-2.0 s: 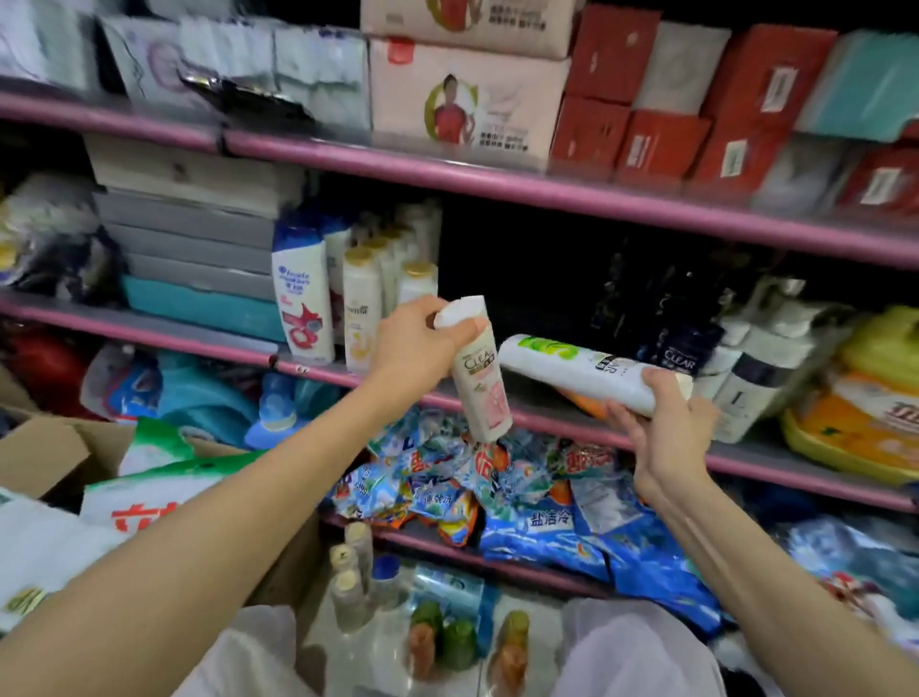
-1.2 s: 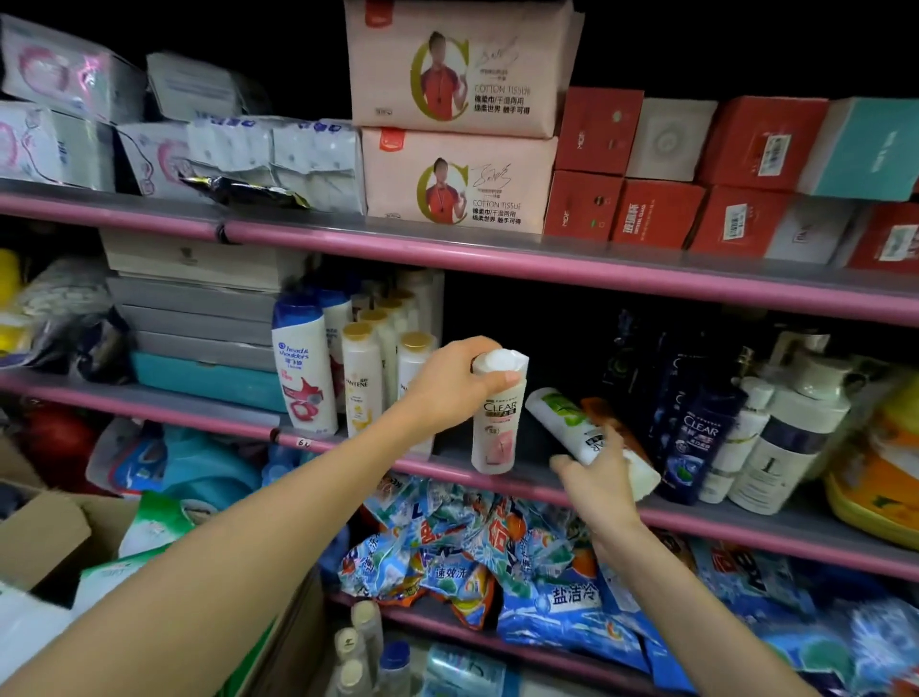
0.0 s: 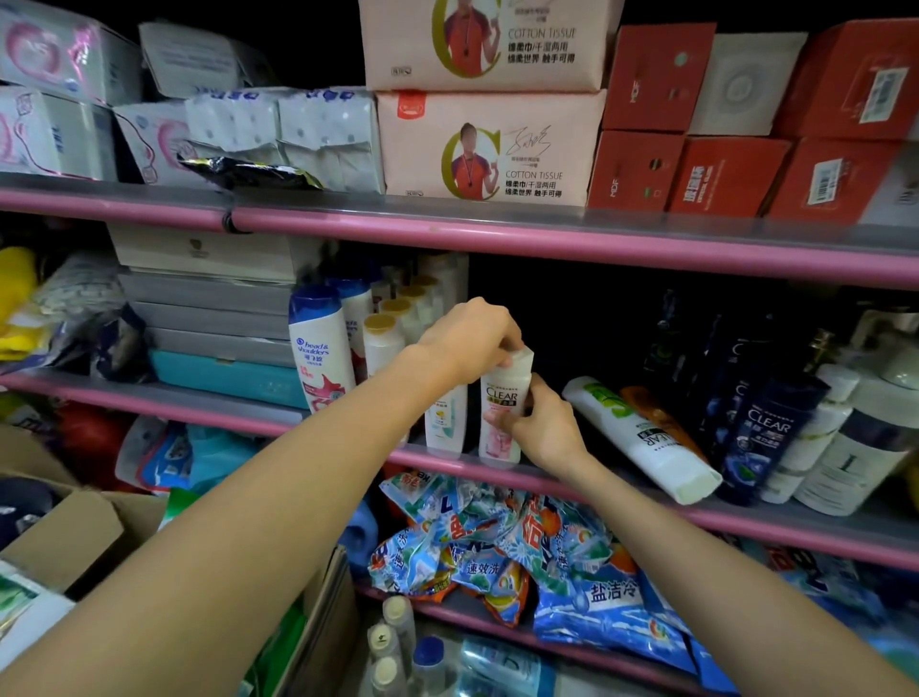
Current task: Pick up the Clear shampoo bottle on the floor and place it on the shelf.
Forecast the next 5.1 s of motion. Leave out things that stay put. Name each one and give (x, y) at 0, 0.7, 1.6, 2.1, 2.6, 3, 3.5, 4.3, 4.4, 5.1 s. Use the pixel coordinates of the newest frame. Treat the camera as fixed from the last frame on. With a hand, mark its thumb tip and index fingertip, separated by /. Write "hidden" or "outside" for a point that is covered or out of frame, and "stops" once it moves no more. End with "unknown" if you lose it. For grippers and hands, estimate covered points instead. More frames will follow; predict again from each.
large white and green Clear shampoo bottle: (640, 440) (623, 428) (634, 392) (623, 380) (595, 377) (542, 352) (524, 344) stops
left hand: (507, 355)/(519, 342) (595, 474)/(602, 461) (652, 404)/(615, 351) (582, 357)/(580, 330) (516, 441)/(467, 408) (529, 441)/(478, 426) (524, 444)/(487, 435) (527, 440)/(488, 432) (525, 441)/(484, 429) (435, 633)/(436, 638)
right hand: (485, 412)/(506, 386) (652, 488)/(648, 426) (638, 336)/(625, 360) (632, 308)/(629, 348) (566, 434)/(588, 406) (513, 434)/(527, 402) (508, 426)/(517, 403) (509, 427)/(517, 406) (512, 430)/(519, 406) (499, 591)/(495, 562)

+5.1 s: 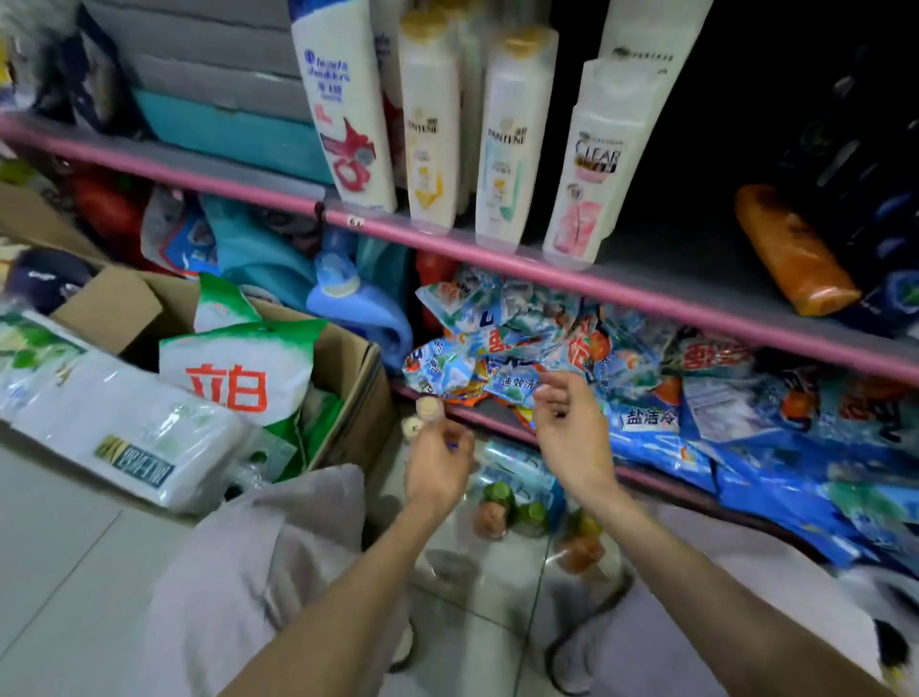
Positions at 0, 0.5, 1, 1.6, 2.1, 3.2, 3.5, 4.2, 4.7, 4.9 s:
small white and pink Clear shampoo bottle: (596, 167) (596, 167) (596, 167) (596, 167) (596, 167) (596, 167) (596, 167) (581, 193) (625, 164) (686, 158)
large white and green Clear shampoo bottle: (649, 65) (649, 65) (649, 65) (649, 65) (649, 65) (649, 65) (649, 65) (650, 33) (745, 11) (844, 25)
white Pantene bottle with gold cap: hidden (421, 461) (405, 474) (404, 459) (468, 366) (624, 325) (562, 313) (497, 186) (506, 195) (511, 191)
white Pantene bottle with gold cap: (414, 431) (414, 431) (407, 443) (434, 435) (689, 329) (743, 234) stops
left hand: (467, 433)/(468, 437) (419, 467)/(416, 440) (404, 479)/(397, 464) (414, 445)/(391, 438) (460, 300)/(427, 270) (727, 152)/(753, 43) (644, 185)/(674, 77) (530, 101)/(533, 7) (534, 136)/(532, 63) (540, 131)/(538, 58)
right hand: (540, 403)/(539, 376) (452, 455)/(438, 433) (419, 450)/(398, 427) (441, 421)/(448, 393) (806, 326)/(829, 334) (565, 328)/(590, 247) (513, 323)/(523, 260) (540, 189)/(576, 153) (592, 157)/(619, 144) (663, 140)/(684, 134)

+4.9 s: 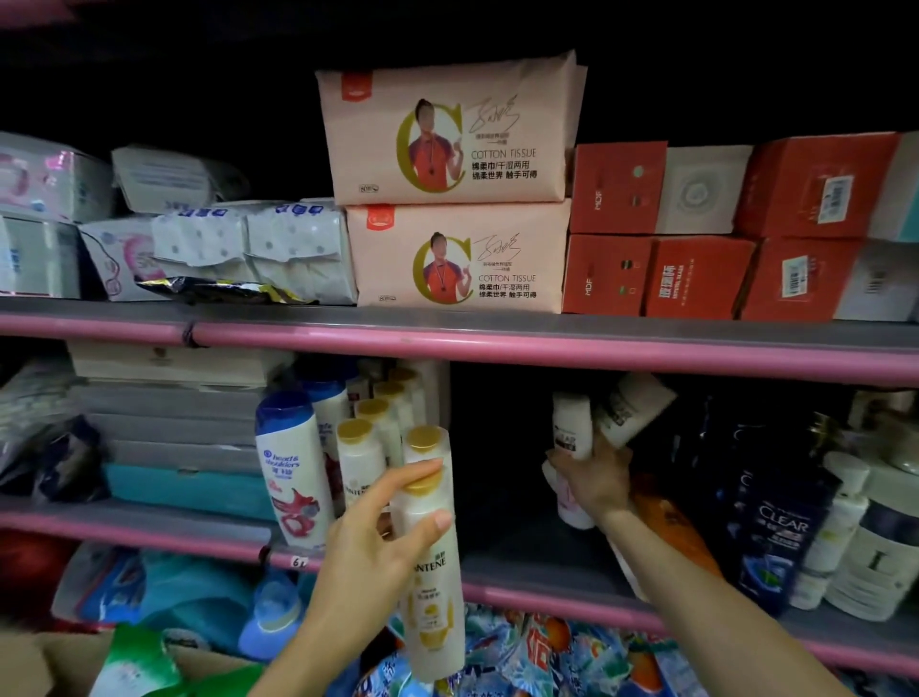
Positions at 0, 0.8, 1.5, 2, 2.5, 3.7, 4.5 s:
small white and pink Clear shampoo bottle: (573, 458) (587, 465) (554, 480) stops
large white and green Clear shampoo bottle: (623, 417) (593, 461) stops
white Pantene bottle with gold cap: (429, 575) (450, 566) (517, 515) (466, 457) (457, 453) (452, 463) (452, 463)
white Pantene bottle with gold cap: (629, 568) (629, 568) (629, 568) (629, 568) (629, 568) (629, 568) (672, 555)
left hand: (446, 517)/(436, 468) (463, 503)/(457, 452) (489, 466)/(472, 426) (460, 515)/(400, 499) (456, 515)/(414, 500) (454, 536)/(404, 513) (621, 622)/(595, 530)
right hand: (550, 452)/(564, 443) (614, 453)/(616, 454) (490, 528)/(508, 495) (454, 514)/(462, 480) (456, 516)/(447, 497) (471, 528)/(473, 485) (694, 530)/(684, 539)

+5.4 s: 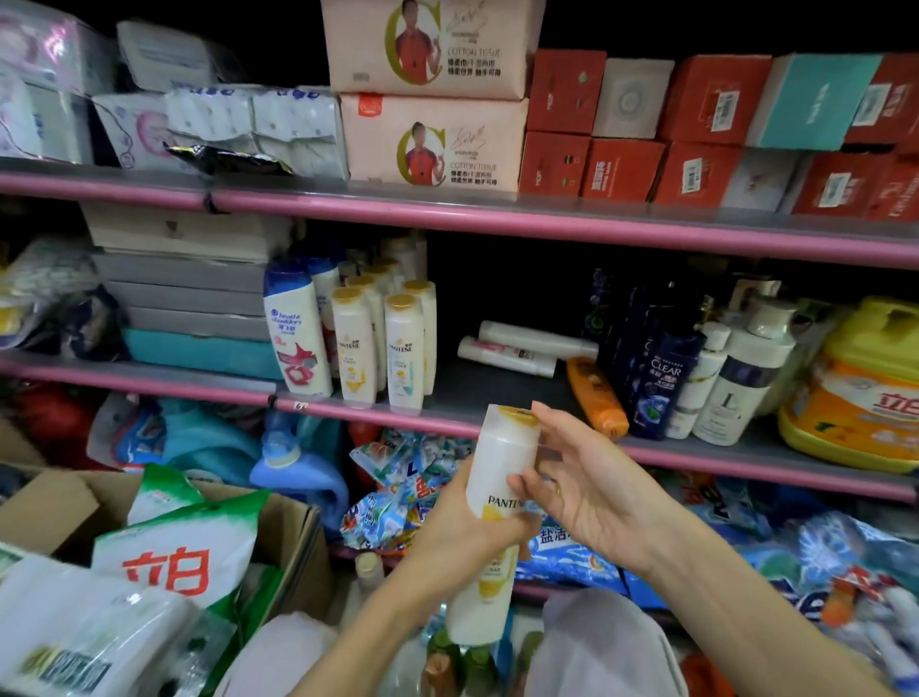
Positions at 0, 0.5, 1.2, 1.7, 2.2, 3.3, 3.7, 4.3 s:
white Pantene bottle with gold cap: (492, 525) (492, 534) (491, 519) (483, 423) (478, 341) (440, 310) (441, 311) (435, 294)
left hand: (538, 526)/(526, 488) (536, 539)/(524, 517) (545, 511)/(544, 496) (515, 462)/(504, 446) (420, 386)/(391, 367) (427, 384)/(395, 369) (425, 389)/(394, 368) (366, 546)/(365, 539)
right hand: (523, 408)/(490, 431) (514, 416)/(493, 430) (484, 438)/(490, 465) (466, 425)/(469, 418) (464, 352)/(477, 335) (432, 359)/(433, 352) (433, 364)/(435, 354) (421, 493)/(410, 485)

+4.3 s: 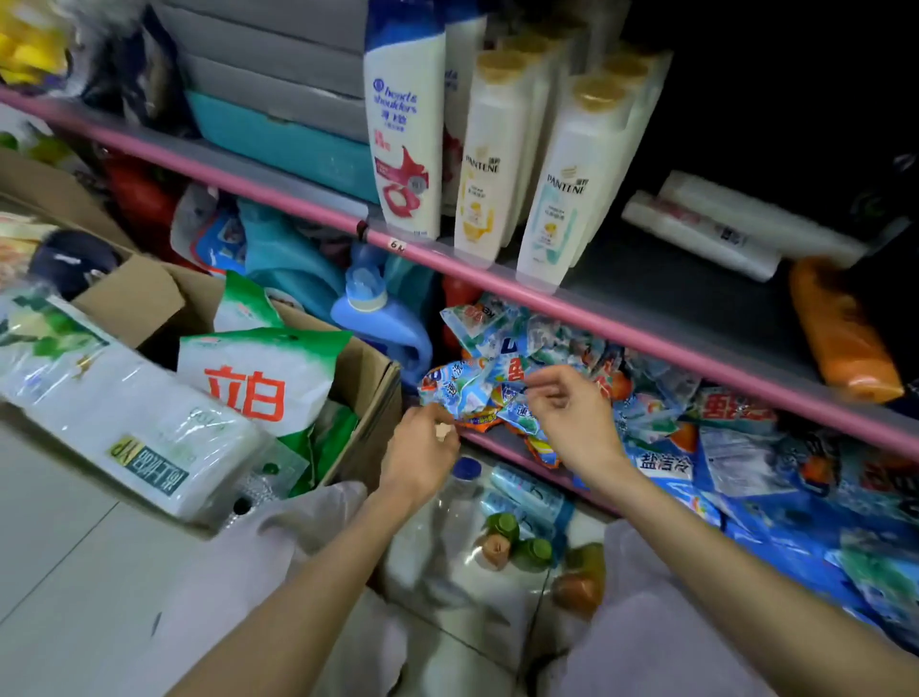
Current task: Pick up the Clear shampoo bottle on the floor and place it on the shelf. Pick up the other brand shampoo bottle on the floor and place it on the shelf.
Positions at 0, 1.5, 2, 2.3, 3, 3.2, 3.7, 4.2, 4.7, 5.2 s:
white Pantene bottle with gold cap: (444, 434) (446, 411) (578, 365) (668, 372) (733, 364) (732, 367) (714, 377) (680, 404) (668, 316) (729, 131)
small Head & Shoulders bottle with blue cap: (461, 486) (502, 451) (747, 329) (762, 321) stops
left hand: (452, 433)/(451, 423) (441, 426)/(449, 393) (619, 324)/(626, 239) (729, 303)/(751, 205) (875, 231)/outside (864, 227)/outside (901, 107)/(884, 106) (858, 179)/(914, 182) (757, 115)/(790, 102) (593, 238)/(523, 170)
right hand: (534, 397)/(523, 384) (528, 430)/(534, 444) (840, 355)/(834, 365) (837, 335)/(804, 340) (663, 365)/(670, 330) (663, 361)/(668, 334) (637, 387)/(659, 337) (601, 408)/(619, 372) (632, 317)/(657, 275) (706, 127)/(741, 117)

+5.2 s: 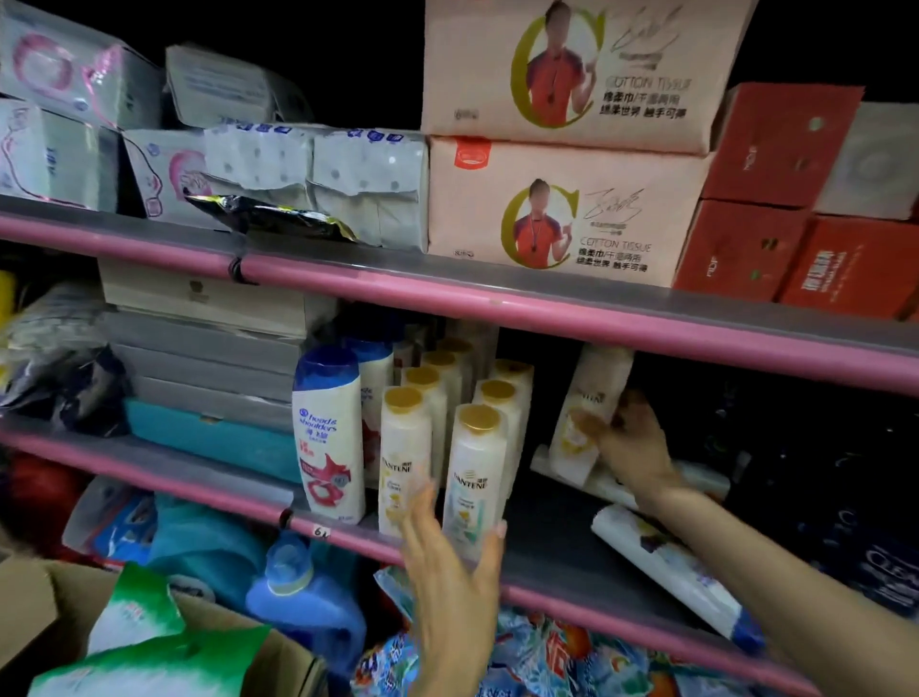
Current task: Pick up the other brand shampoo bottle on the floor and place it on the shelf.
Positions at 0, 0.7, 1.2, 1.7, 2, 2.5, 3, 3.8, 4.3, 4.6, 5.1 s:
white Pantene bottle with gold cap: (589, 412) (532, 373) (533, 375) (519, 385) stops
white and gold Pantene tube: outside outside outside outside outside outside outside outside outside (511, 680) outside
orange shampoo bottle: outside outside outside outside outside outside outside outside (646, 591) (640, 576) hidden
left hand: (501, 526)/(431, 471) (499, 542)/(447, 501) (496, 540)/(450, 499) outside/(454, 657) outside outside outside outside (383, 615)/(404, 633) (415, 543)/(436, 556) (576, 541)/(577, 566)
right hand: (571, 412)/(595, 399) (505, 426)/(516, 388) (509, 434)/(515, 403) (575, 572)/(576, 542) outside outside outside outside (686, 618)/(704, 605) (684, 662)/(699, 586) outside/(610, 623)

